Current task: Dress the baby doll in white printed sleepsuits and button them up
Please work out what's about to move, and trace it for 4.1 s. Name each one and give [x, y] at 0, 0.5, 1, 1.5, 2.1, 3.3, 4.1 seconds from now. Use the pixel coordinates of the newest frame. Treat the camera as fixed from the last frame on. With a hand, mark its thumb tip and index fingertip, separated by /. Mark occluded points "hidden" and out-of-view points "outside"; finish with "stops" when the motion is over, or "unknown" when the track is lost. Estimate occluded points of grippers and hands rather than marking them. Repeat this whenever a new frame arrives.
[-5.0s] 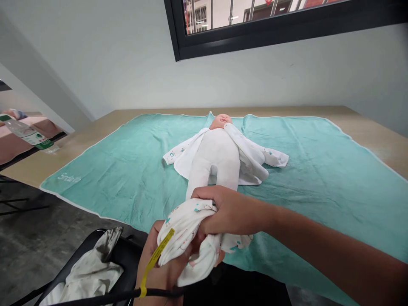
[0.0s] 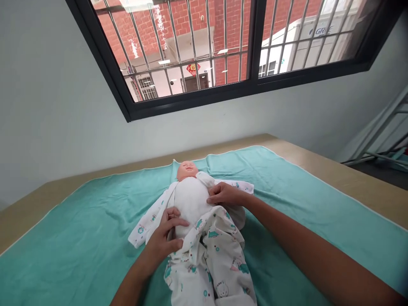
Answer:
white printed baby pants: [209, 259] [207, 270] [206, 271] [210, 275] [211, 270] [211, 267] [207, 250]
left hand: [185, 242]/[187, 228] [174, 227]/[177, 222] [178, 230]/[179, 221] [186, 243]/[181, 243] [179, 227]/[183, 212] [189, 214]/[190, 212] [188, 202]/[183, 207]
right hand: [207, 202]/[218, 203] [224, 227]/[220, 227] [207, 230]/[209, 224] [206, 230]/[204, 220] [203, 214]/[209, 211] [190, 214]/[199, 211] [211, 202]/[211, 199]

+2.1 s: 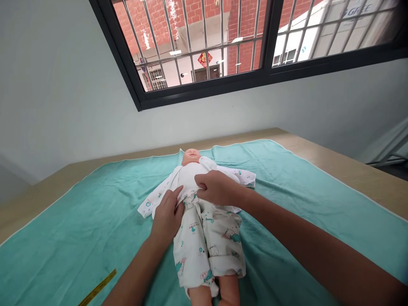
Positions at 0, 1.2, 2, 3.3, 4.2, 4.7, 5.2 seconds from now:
white printed baby pants: [207, 238] [207, 237] [205, 224] [201, 220] [201, 221] [200, 211] [201, 215]
left hand: [180, 202]/[185, 190] [190, 193]/[192, 191] [190, 183]/[186, 187] [185, 182]/[175, 187] [183, 178]/[177, 185] [180, 171]/[173, 180] [181, 185]/[178, 189]
right hand: [203, 192]/[208, 189] [191, 192]/[200, 191] [212, 185]/[212, 183] [216, 189]/[219, 190] [218, 189]/[220, 188] [215, 176]/[220, 179] [219, 187]/[217, 183]

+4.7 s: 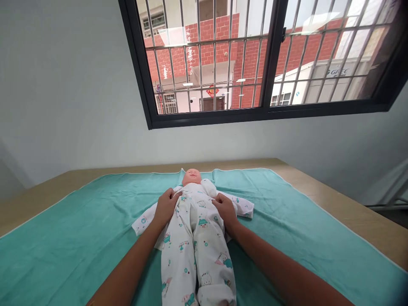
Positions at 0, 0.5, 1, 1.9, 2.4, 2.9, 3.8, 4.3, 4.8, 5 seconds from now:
white printed baby pants: [195, 240] [196, 244] [196, 251] [200, 247] [202, 239] [200, 250] [204, 239] [201, 237] [197, 237] [198, 232]
left hand: [180, 192]/[172, 200] [179, 207]/[175, 211] [168, 236]/[178, 225] [181, 221]/[186, 211] [183, 217]/[188, 207] [185, 217]/[180, 216] [186, 216]/[180, 221] [178, 214]/[178, 211] [173, 205]/[172, 212] [173, 199]/[171, 207]
right hand: [213, 202]/[219, 205] [217, 214]/[215, 210] [220, 225]/[219, 218] [210, 216]/[207, 202] [212, 203]/[213, 201] unknown

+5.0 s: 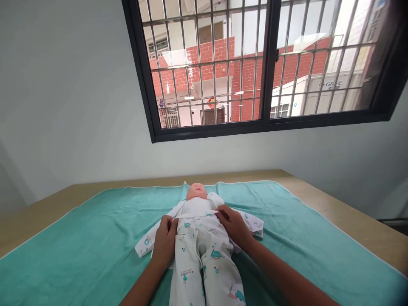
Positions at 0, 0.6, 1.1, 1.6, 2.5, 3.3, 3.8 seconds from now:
white printed baby pants: [203, 258] [205, 245] [202, 240] [201, 241] [201, 272] [202, 281] [205, 300]
left hand: [176, 219]/[174, 228] [182, 211]/[185, 210] [181, 206]/[179, 210] [182, 202]/[181, 204] outside outside outside
right hand: [218, 214]/[215, 214] [214, 206]/[214, 208] [212, 198]/[213, 201] [209, 199]/[209, 203] outside outside outside

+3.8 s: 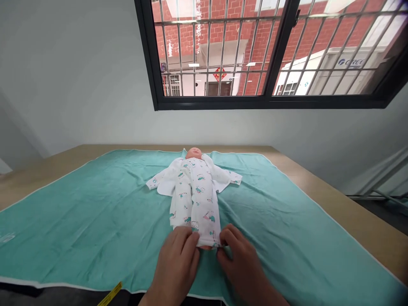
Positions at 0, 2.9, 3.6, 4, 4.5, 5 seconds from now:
left hand: [194, 243]/[202, 238] [177, 246]/[175, 234] [175, 240]/[176, 247] [159, 251]/[156, 262] [171, 209]/[170, 221] [167, 182]/[164, 188]
right hand: [223, 249]/[220, 251] [222, 246]/[212, 240] [196, 214]/[196, 218] [188, 223]/[198, 230] [218, 184]/[220, 179] [229, 177]/[231, 181]

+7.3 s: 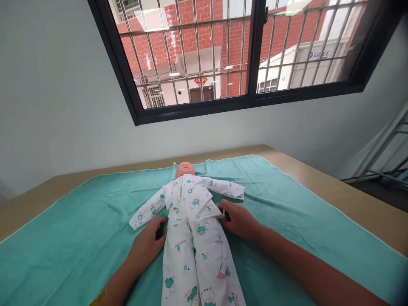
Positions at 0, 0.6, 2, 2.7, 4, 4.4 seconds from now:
left hand: [167, 232]/[168, 227] [172, 231]/[179, 228] [167, 229]/[169, 221] [175, 235]/[181, 234] [174, 203]/[174, 216] [184, 215]/[186, 209]
right hand: [220, 219]/[221, 216] [220, 231]/[216, 237] [204, 226]/[210, 216] [207, 227]/[205, 233] [187, 207]/[192, 215] [187, 208]/[192, 215]

